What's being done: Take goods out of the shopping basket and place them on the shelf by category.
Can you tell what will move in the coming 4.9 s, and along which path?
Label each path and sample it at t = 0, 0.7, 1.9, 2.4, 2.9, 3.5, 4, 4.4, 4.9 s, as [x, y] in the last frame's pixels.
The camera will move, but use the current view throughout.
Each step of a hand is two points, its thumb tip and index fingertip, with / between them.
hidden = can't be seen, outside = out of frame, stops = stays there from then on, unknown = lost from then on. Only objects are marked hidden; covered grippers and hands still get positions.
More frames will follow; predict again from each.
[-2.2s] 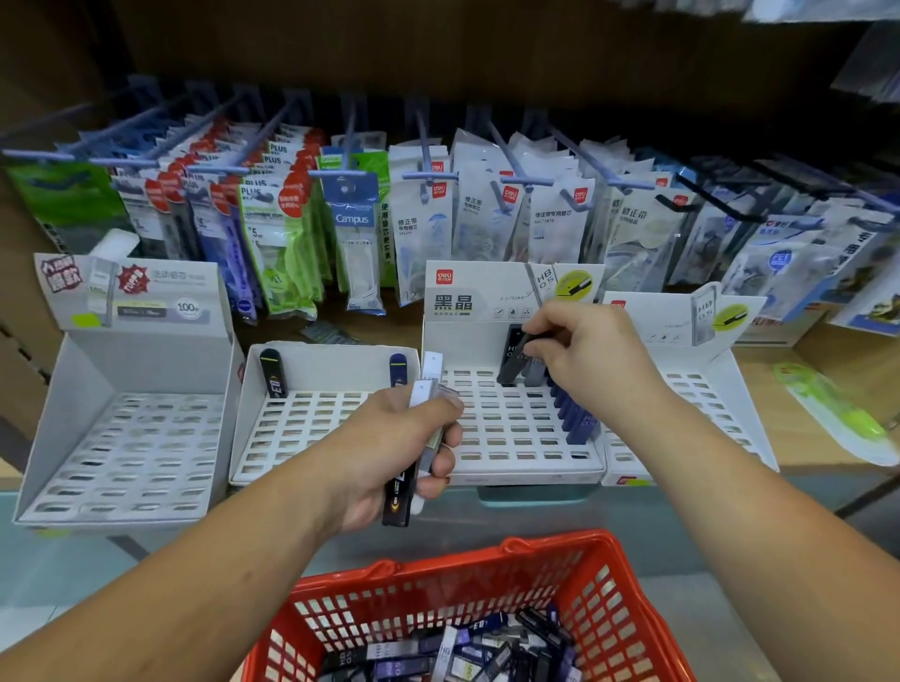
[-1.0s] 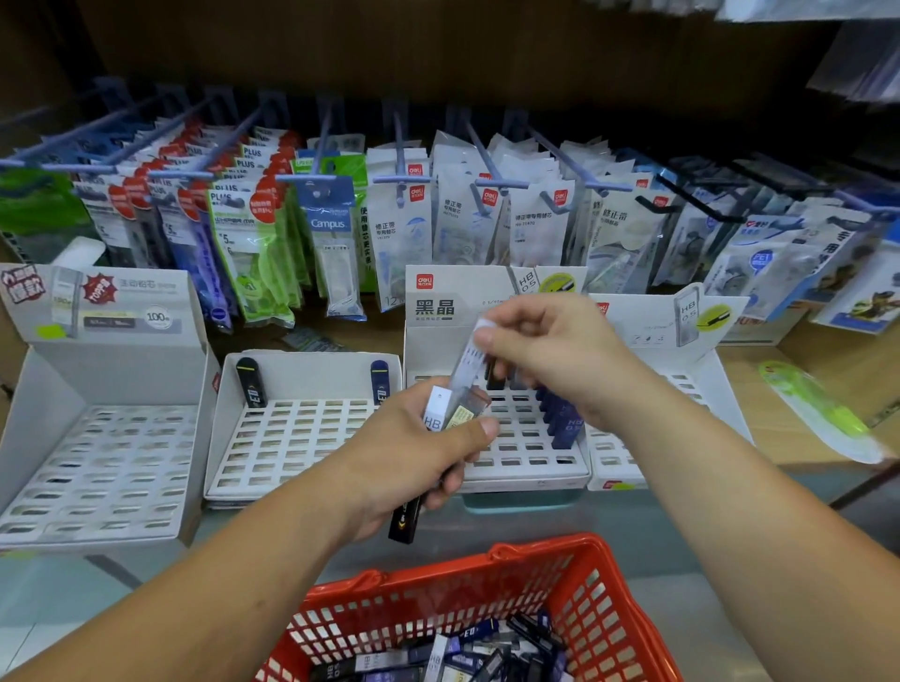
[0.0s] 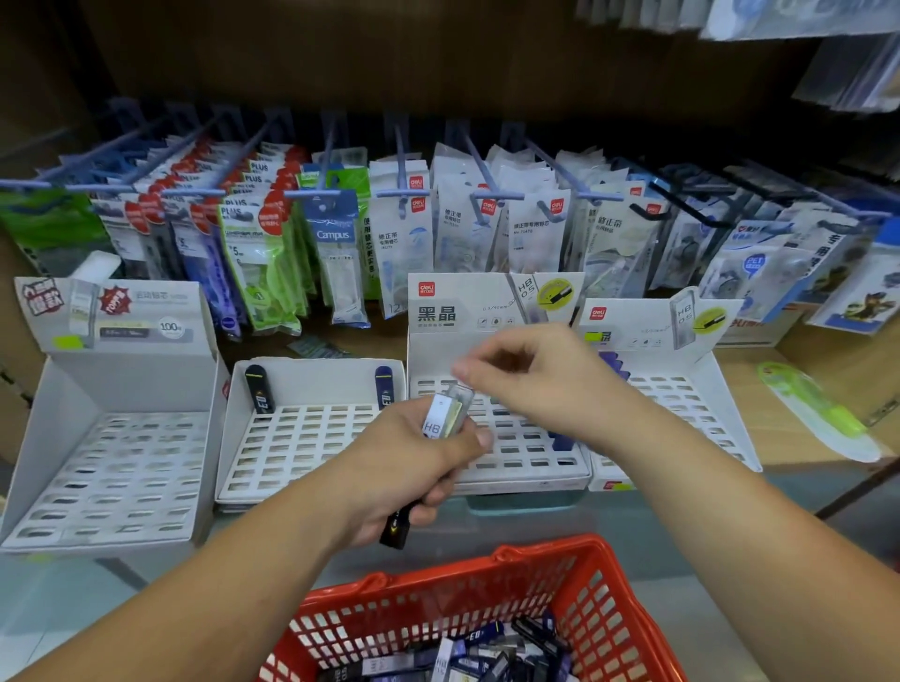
pale grey HB lead case: [437, 422] [477, 416] hidden [505, 384] stops
black E3 lead case: [398, 523] [371, 537] [381, 471] [353, 453] [303, 435] [224, 401] [231, 405] hidden hidden
clear lead case with white cap: [458, 404] [497, 431] [395, 350] [303, 356] [134, 478] [145, 463] [144, 464] [93, 438] [62, 419]
left hand: [493, 433]/[471, 439] [472, 424]/[481, 426] [390, 379]/[398, 371] [291, 383]/[308, 385] [121, 439]/[155, 453] [162, 481]/[175, 446] [148, 498]/[137, 461] [76, 478]/[106, 444] [67, 473]/[50, 451]
right hand: [457, 368]/[462, 375] [524, 396]/[511, 391] [472, 384]/[486, 388] [359, 481]/[353, 416] [316, 431]/[325, 432] [254, 382]/[236, 373] [248, 395]/[231, 382] [87, 412]/[69, 374] [54, 390]/[78, 370]

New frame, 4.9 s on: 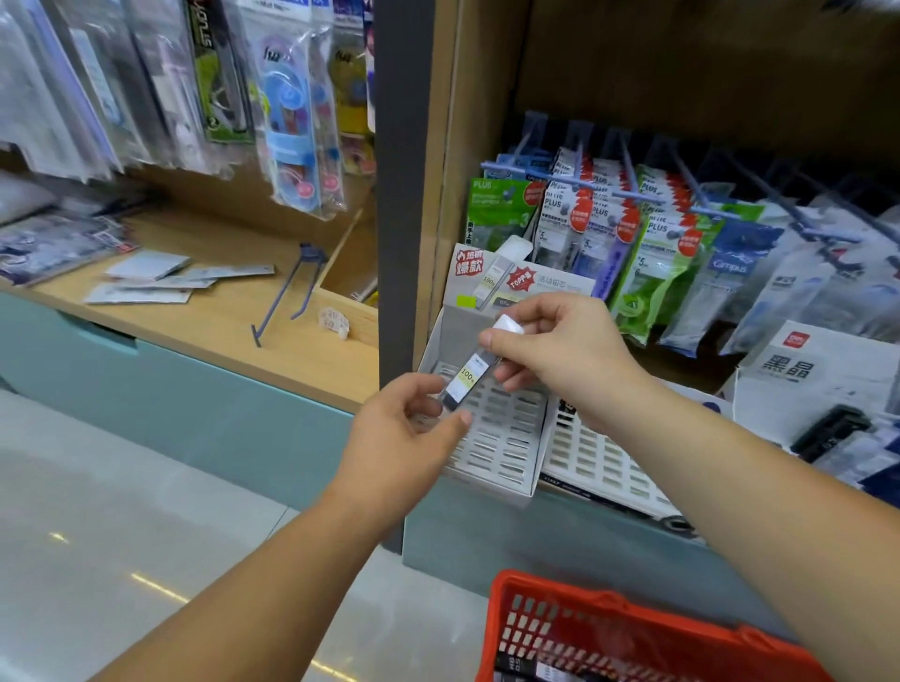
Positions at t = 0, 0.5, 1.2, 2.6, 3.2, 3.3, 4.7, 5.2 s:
clear lead case with white cap: [478, 364] [481, 341] [464, 347] [442, 341] stops
left hand: [468, 408]/[455, 385] [439, 423]/[421, 398] [445, 432]/[420, 416] outside outside outside outside outside
right hand: [483, 340]/[498, 329] [486, 325]/[497, 307] [468, 331]/[476, 325] outside outside outside outside outside

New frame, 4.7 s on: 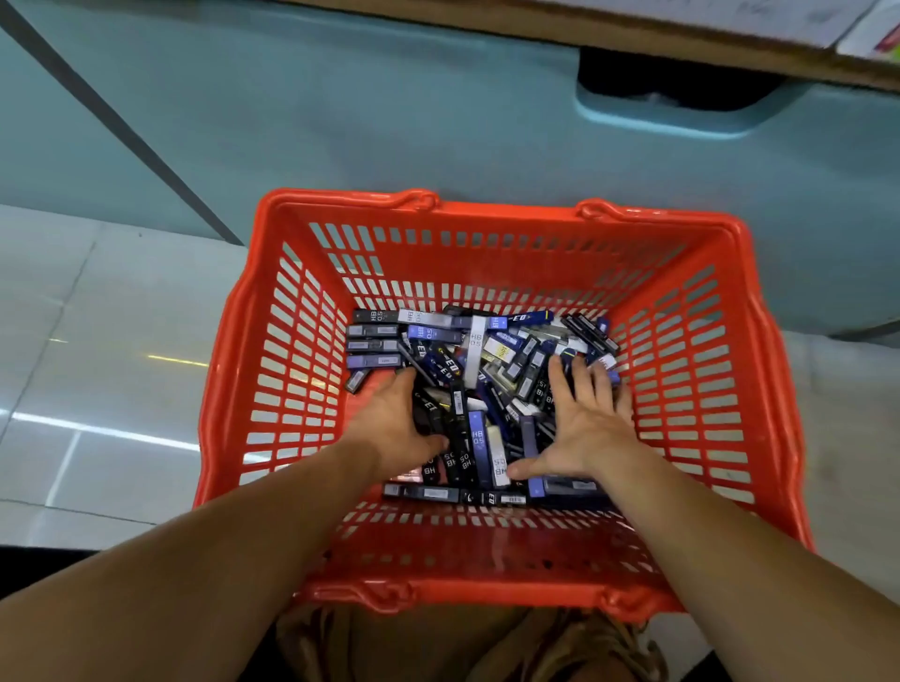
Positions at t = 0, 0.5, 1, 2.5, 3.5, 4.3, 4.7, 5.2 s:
blue E3 lead case: hidden hidden hidden [441, 341] [459, 288] hidden hidden outside
clear lead case with white cap: hidden hidden hidden hidden [442, 302] hidden hidden outside
black E3 lead case: hidden hidden hidden [450, 388] [388, 397] outside outside outside
bunch of blue lead cases: hidden hidden hidden [557, 380] [554, 350] outside outside outside
left hand: [449, 447]/[420, 376] [455, 434]/[489, 349] [455, 408]/[461, 353] [463, 338]/[454, 338] [502, 315]/[483, 341] unknown
right hand: [503, 469]/[558, 352] [515, 420]/[561, 344] [521, 397]/[558, 349] [543, 364]/[570, 322] [498, 303]/[495, 310] outside unknown

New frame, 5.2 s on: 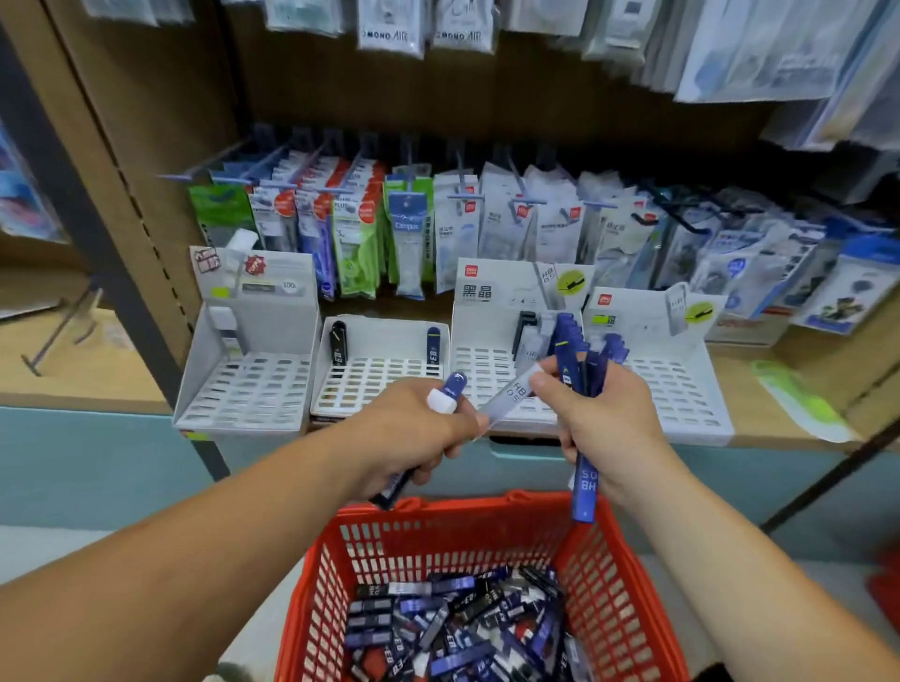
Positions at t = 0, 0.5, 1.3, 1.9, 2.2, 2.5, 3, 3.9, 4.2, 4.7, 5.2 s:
pale grey HB lead case: [529, 350] [529, 350] [529, 350] [529, 350] [529, 350] [529, 350] [529, 350] [538, 320] [547, 344] [548, 347] [548, 353]
pale grey HB lead case: [509, 398] [564, 349] [554, 337] [546, 343] [548, 336] [550, 341] [549, 343] [548, 342] hidden hidden hidden
blue E3 lead case: [453, 387] [466, 345] [488, 349] [487, 364] [487, 366] [487, 367] [488, 365] [486, 367] [488, 365] [494, 362] [496, 362]
clear lead case with white cap: [442, 404] [455, 361] [475, 369] [475, 380] [476, 382] [476, 383] [477, 382] [477, 384] [479, 383] stops
black E3 lead case: [392, 488] [437, 443] [461, 439] [458, 450] [455, 453] [457, 454] stops
bunch of blue lead cases: [582, 415] [615, 357] [590, 331] [551, 334] [587, 313] [582, 321] [572, 326] [593, 298] [580, 331] [585, 324] [576, 340]
left hand: [483, 419]/[470, 425] [492, 346]/[476, 372] [511, 362]/[494, 381] [508, 375]/[504, 377] [503, 377]/[499, 371] [505, 377]/[500, 372] [507, 375]/[502, 372] [505, 377]/[502, 375] [512, 378]/[503, 379] [518, 376]/[511, 384] [524, 381]/[511, 384]
right hand: [535, 375]/[543, 372] [581, 330]/[585, 330] [553, 328]/[561, 320] [529, 339]/[533, 329] [557, 323]/[560, 317] [551, 328]/[552, 320] [554, 336]/[564, 336] [552, 302]/[562, 297] [553, 338]/[565, 332] [557, 332]/[567, 321] [551, 349]/[571, 345]

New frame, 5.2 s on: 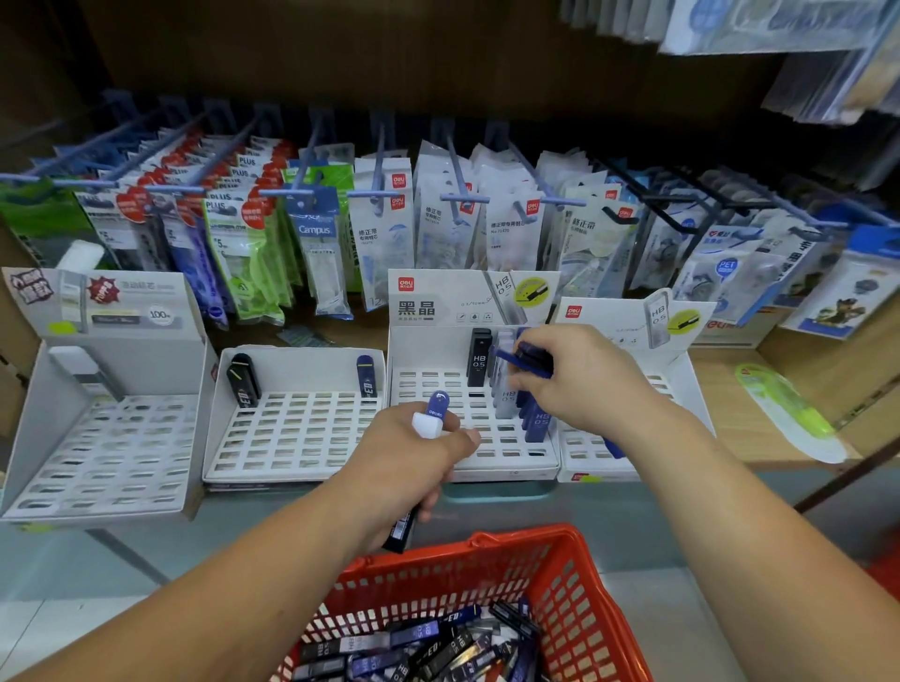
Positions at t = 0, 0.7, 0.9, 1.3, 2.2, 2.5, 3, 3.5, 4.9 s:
blue E3 lead case: [437, 406] [374, 391] [366, 386] [352, 386] [371, 381] [368, 383] [365, 379] stops
clear lead case with white cap: [426, 426] [336, 423] [294, 427] [302, 411] [282, 421] [264, 421] [206, 384] [197, 370] [120, 420]
black E3 lead case: [399, 530] [283, 544] [236, 552] [239, 538] [239, 538] [226, 536] [247, 470] [244, 427] [49, 465]
black E3 lead case: hidden hidden hidden hidden hidden hidden [258, 470] [257, 409] [168, 346]
bunch of blue lead cases: [539, 368] [442, 385] [435, 375] [410, 369] [400, 362] [390, 359] [381, 362] [335, 458] [226, 416]
left hand: [475, 426]/[460, 427] [380, 433]/[363, 441] [342, 425]/[323, 424] [355, 407]/[330, 418] [323, 422]/[312, 432] [309, 416]/[298, 431] [240, 343]/[245, 382] [217, 331]/[244, 364] [78, 450]/[120, 431]
right hand: [509, 378]/[533, 377] [381, 365]/[383, 358] [379, 348]/[378, 339] [354, 338]/[341, 333] [357, 363]/[379, 364] [346, 367]/[364, 368] [347, 363]/[368, 369] [255, 434]/[272, 424] [139, 374]/[159, 379]

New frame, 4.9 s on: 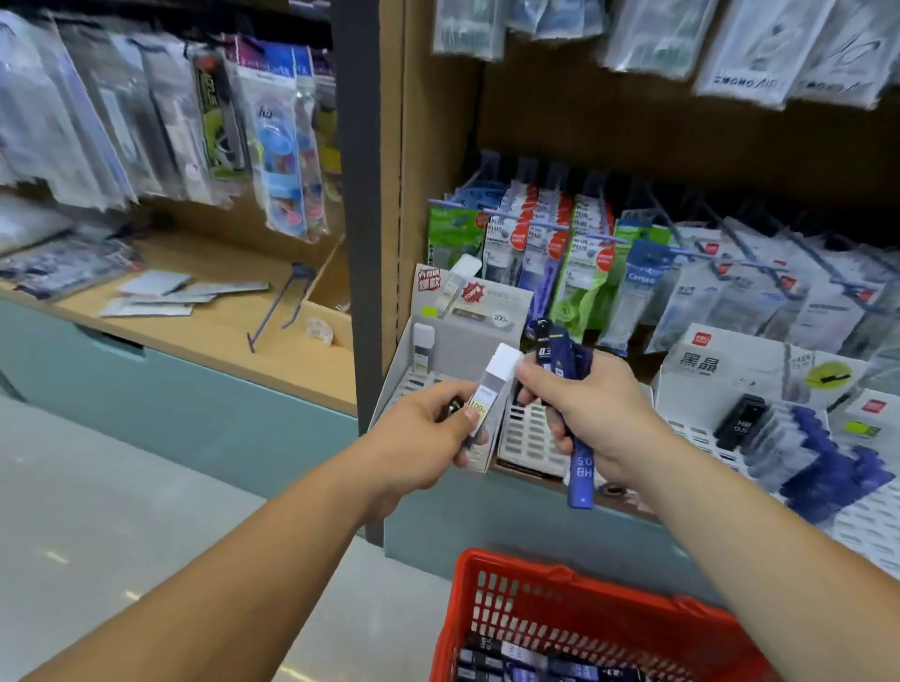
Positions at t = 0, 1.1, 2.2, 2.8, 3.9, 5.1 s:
clear lead case with white cap: [488, 391] [434, 346] [417, 360] [424, 349] stops
black E3 lead case: [453, 409] [379, 427] [356, 408] [405, 402] [499, 365] [507, 376]
black E3 lead case: [543, 346] [450, 306] [416, 332] [466, 338] [529, 385] [539, 389]
bunch of blue lead cases: [574, 411] [480, 340] [450, 341] [508, 392] [633, 429] [591, 397]
left hand: [471, 404]/[500, 399] [411, 430]/[402, 422] [379, 413]/[378, 420] [392, 358]/[431, 380] [518, 366]/[525, 360] [532, 385]/[530, 378]
right hand: [520, 362]/[523, 369] [443, 325]/[452, 327] [421, 343]/[428, 332] [443, 355]/[470, 387] [572, 379]/[580, 405] [540, 369]/[543, 358]

